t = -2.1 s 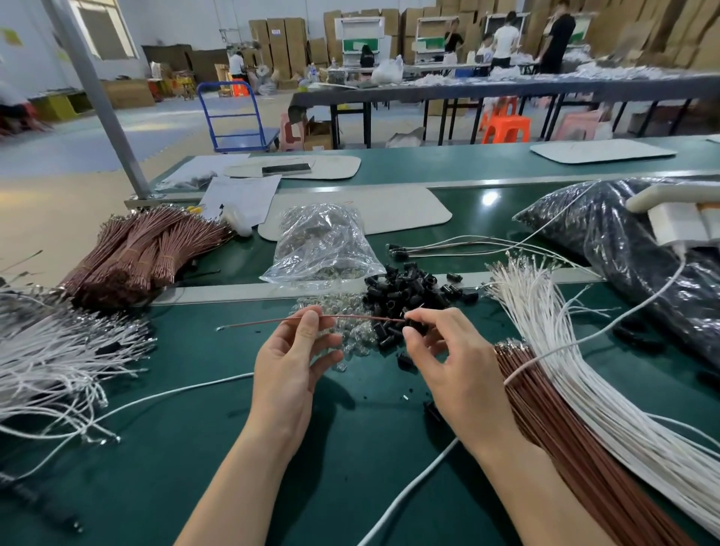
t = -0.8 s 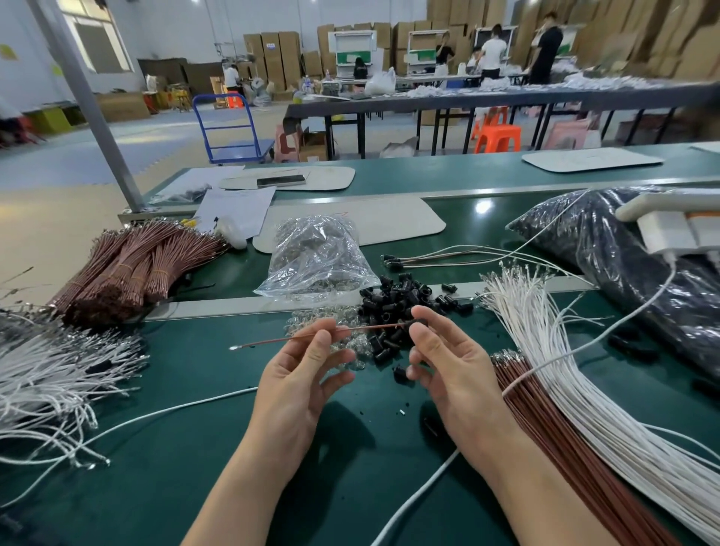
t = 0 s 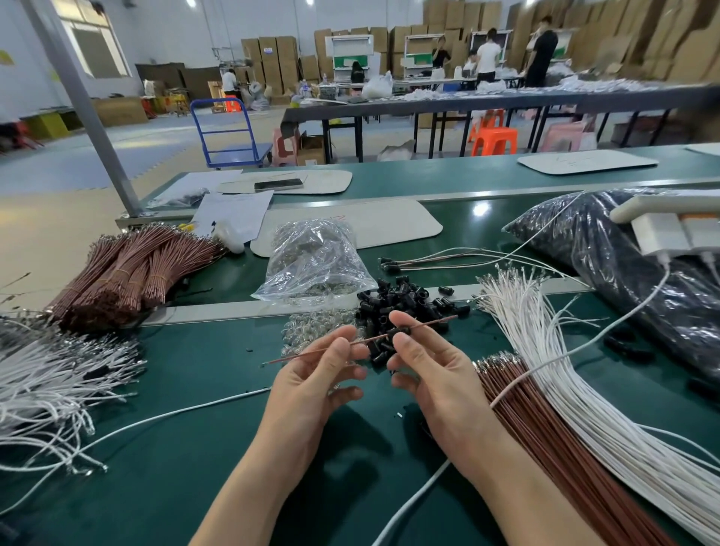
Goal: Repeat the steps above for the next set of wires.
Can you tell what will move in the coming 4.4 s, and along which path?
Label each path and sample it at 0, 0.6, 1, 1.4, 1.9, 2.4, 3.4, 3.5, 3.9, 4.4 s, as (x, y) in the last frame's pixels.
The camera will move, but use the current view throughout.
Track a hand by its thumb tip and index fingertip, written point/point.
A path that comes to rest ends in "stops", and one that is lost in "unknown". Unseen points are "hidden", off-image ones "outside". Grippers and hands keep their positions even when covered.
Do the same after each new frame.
brown wire: (360, 341) (432, 325) (461, 329) (465, 323) (638, 281) (594, 282) (509, 285) (481, 290) (460, 309) (466, 330)
black plastic socket: (401, 332) (405, 333) (393, 344) (399, 343) (569, 272) (598, 303) (471, 296) (432, 305) (408, 337) (411, 343)
white wire: hidden hidden hidden hidden hidden hidden (443, 237) (345, 270) (341, 345) (350, 353)
left hand: (345, 342)/(357, 326) (341, 345)/(348, 335) (363, 356)/(369, 351) (373, 360)/(379, 354) (490, 324)/(490, 340) (509, 333)/(510, 339) (290, 204)/(310, 206) (261, 265)/(275, 263) (253, 345)/(265, 346) (287, 335)/(302, 344)
right hand: (394, 342)/(385, 312) (399, 344)/(392, 312) (389, 354)/(386, 335) (393, 343)/(384, 322) (563, 276)/(568, 262) (596, 309)/(601, 294) (464, 301)/(464, 281) (428, 308)/(429, 291) (396, 346)/(393, 321) (404, 344)/(413, 338)

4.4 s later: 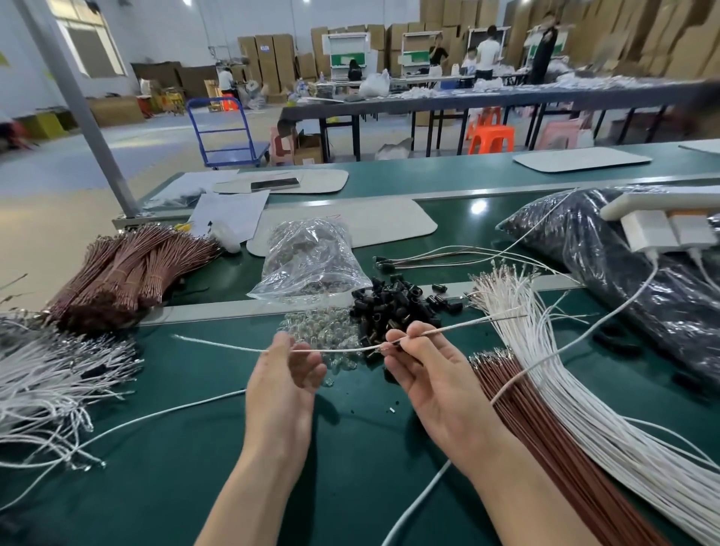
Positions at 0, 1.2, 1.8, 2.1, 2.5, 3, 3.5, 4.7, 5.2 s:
brown wire: (456, 326) (484, 322) (484, 321) (486, 322) (486, 325) (469, 329) (479, 325) (459, 326) (456, 326)
black plastic socket: (403, 340) (434, 317) (434, 317) (433, 320) (433, 321) (411, 329) (422, 325) (393, 345) (401, 347)
white wire: (343, 350) (286, 337) (286, 338) (290, 338) (294, 337) (315, 340) (349, 334) (456, 310) (466, 311)
left hand: (282, 333)/(297, 342) (268, 336)/(283, 334) (270, 337)/(284, 335) (272, 337)/(285, 334) (275, 337)/(289, 334) (318, 336)/(328, 341) (291, 332)/(303, 340) (359, 355)/(367, 350) (367, 361)/(377, 348)
right hand: (397, 341)/(404, 334) (433, 328)/(434, 295) (433, 325)/(437, 293) (430, 330)/(435, 297) (429, 332)/(436, 299) (409, 340)/(413, 304) (420, 337)/(419, 304) (389, 351)/(390, 322) (384, 356)/(400, 336)

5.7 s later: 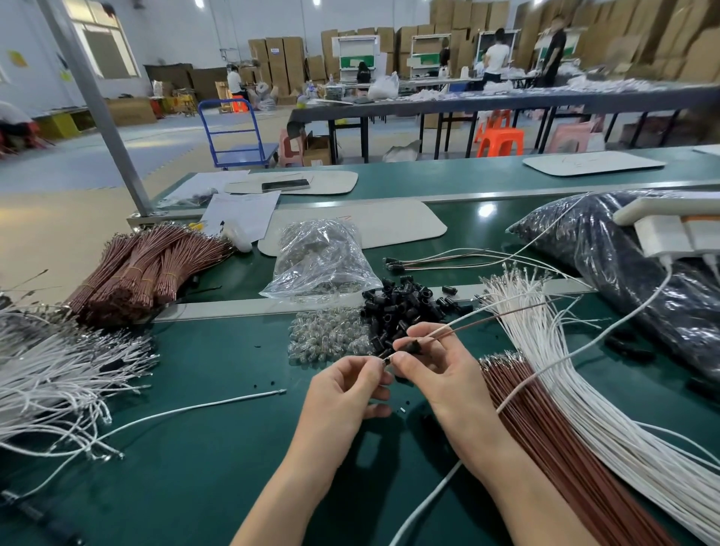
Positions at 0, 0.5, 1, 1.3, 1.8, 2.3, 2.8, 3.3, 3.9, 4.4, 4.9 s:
brown wire: (468, 325) (472, 325) (470, 334) (473, 334) (474, 337) (485, 338) (487, 341) (480, 340) stops
black plastic socket: (409, 348) (409, 349) (409, 353) (411, 354) (410, 354) (423, 348) (428, 345) (426, 346) (426, 347) (426, 351) (422, 353)
white wire: (475, 312) (474, 310) (477, 318) (481, 320) (481, 325) (494, 333) (500, 340) (496, 339) stops
small clear plastic insert: hidden hidden hidden hidden hidden hidden (317, 332) (386, 353) (393, 355) (393, 362) (390, 361)
left hand: (377, 362)/(388, 370) (379, 365)/(388, 371) (379, 368)/(389, 374) (380, 366)/(390, 373) (380, 366)/(387, 372) (308, 343)/(307, 322) (320, 338)/(332, 325) (385, 362)/(383, 351) (387, 365)/(386, 355) stops
right hand: (393, 357)/(404, 336) (393, 355)/(403, 328) (386, 359)/(399, 321) (387, 359)/(396, 331) (386, 363)/(392, 349) (399, 358)/(407, 344) (405, 353)/(413, 337) (404, 354)/(411, 338) (405, 353)/(413, 340) (402, 360)/(413, 346) (399, 360)/(411, 348)

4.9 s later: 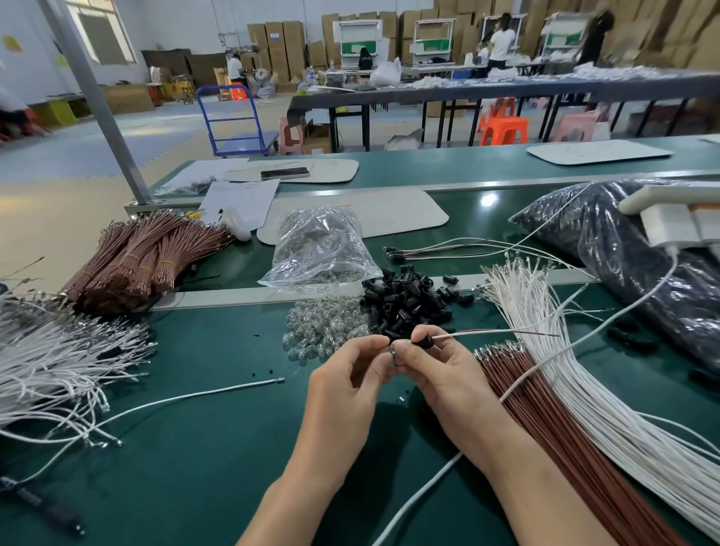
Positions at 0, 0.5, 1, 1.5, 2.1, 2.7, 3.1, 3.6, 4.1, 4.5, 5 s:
brown wire: (478, 331) (468, 332) (468, 333) (459, 333) (462, 331) (460, 330) (454, 338) (453, 338) (447, 342) (449, 339) (405, 330)
black plastic socket: (423, 342) (417, 343) (422, 346) (404, 336) (396, 345) (385, 344) (366, 346) (358, 349) (358, 354) (362, 349) (317, 329)
white wire: (495, 330) (490, 330) (490, 331) (487, 322) (490, 325) (489, 338) (476, 339) (475, 336) (475, 337) (475, 337) (444, 328)
small clear plastic insert: (390, 350) (389, 353) (389, 353) (379, 340) (382, 349) hidden hidden hidden hidden hidden hidden
left hand: (385, 357)/(390, 344) (386, 365)/(392, 351) (387, 363)/(389, 348) (377, 351)/(382, 340) (381, 360)/(384, 346) (375, 351)/(377, 340) (380, 347)/(372, 354) (375, 346)/(359, 377) (373, 349)/(360, 382) (378, 351)/(364, 374) (301, 320)/(324, 337)
right hand: (399, 349)/(412, 337) (396, 347)/(404, 339) (398, 349)/(407, 342) (428, 317)/(395, 325) (404, 329)/(387, 344) (399, 341)/(398, 333) (386, 345)/(388, 340) (394, 348)/(388, 345) (399, 345)/(390, 344) (399, 337)/(390, 338) (410, 327)/(396, 323)

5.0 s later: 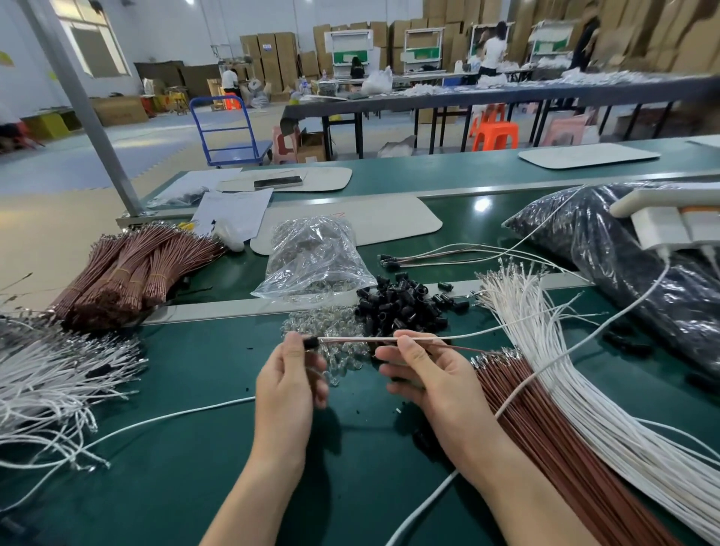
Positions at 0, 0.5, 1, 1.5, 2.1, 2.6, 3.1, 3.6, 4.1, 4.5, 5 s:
brown wire: (399, 341) (378, 291) (473, 217) (464, 251) (451, 254) stops
black plastic socket: (309, 342) (258, 327) (400, 235) (397, 258) stops
white wire: (439, 338) (399, 287) (496, 211) (488, 249) (475, 245) stops
brown wire: hidden hidden hidden hidden (476, 420) (464, 402) (451, 383) (400, 344) (279, 346) (325, 339) (318, 340)
black plastic socket: hidden (403, 374) (403, 374) (403, 374) (403, 374) (403, 374) (403, 374) (403, 374) (421, 345) (434, 324) (427, 323)
left hand: (293, 332)/(318, 349) (250, 321)/(265, 324) (394, 237)/(401, 231) (393, 248)/(400, 243) (408, 396)/(419, 375) (443, 404)/(455, 397) (401, 347)/(404, 339) (360, 347)/(358, 316) (272, 345)/(285, 340) (319, 344)/(320, 338) (316, 347)/(318, 340)
right hand: (405, 338)/(390, 333) (434, 279)/(426, 274) (521, 202)/(514, 203) (515, 216)/(521, 201) (510, 295)/(507, 261) (481, 341)/(470, 312) (436, 357)/(423, 334) (425, 362)/(405, 347) (388, 363)/(387, 340) (434, 324)/(429, 308) (436, 330)/(428, 318)

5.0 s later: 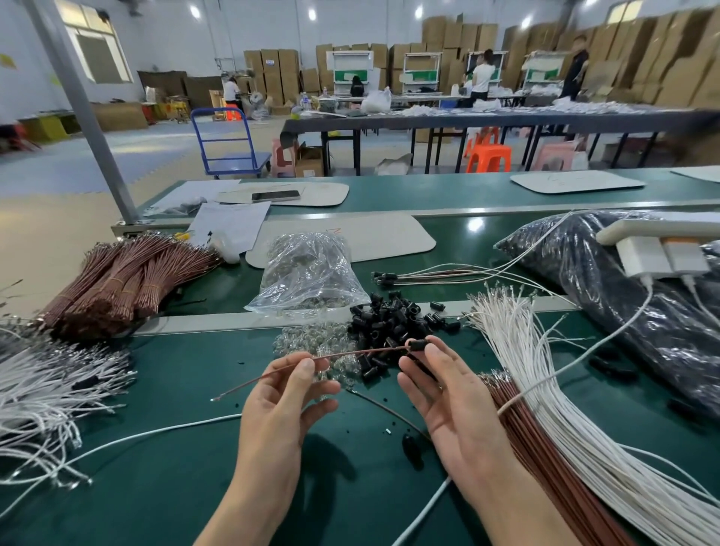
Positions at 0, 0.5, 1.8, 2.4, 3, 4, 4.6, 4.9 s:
brown wire: (309, 359) (309, 360) (396, 356) (429, 344) (456, 349) (616, 361) (616, 346) (532, 333)
black plastic socket: (417, 344) (406, 349) (393, 359) (392, 362) (419, 354) (563, 339) (536, 330) (481, 337)
white wire: hidden hidden hidden hidden hidden hidden (512, 320) (437, 207)
left hand: (308, 366)/(309, 358) (311, 368)/(314, 359) (330, 378)/(334, 371) (352, 385)/(355, 375) (364, 397)/(367, 375) (476, 314)/(475, 308) (479, 248)/(476, 249) (365, 99)/(368, 100)
right hand: (427, 352)/(419, 339) (413, 359)/(408, 340) (398, 369)/(390, 352) (397, 374)/(389, 352) (426, 356)/(419, 337) (567, 344)/(572, 327) (542, 335)/(539, 318) (486, 340)/(485, 322)

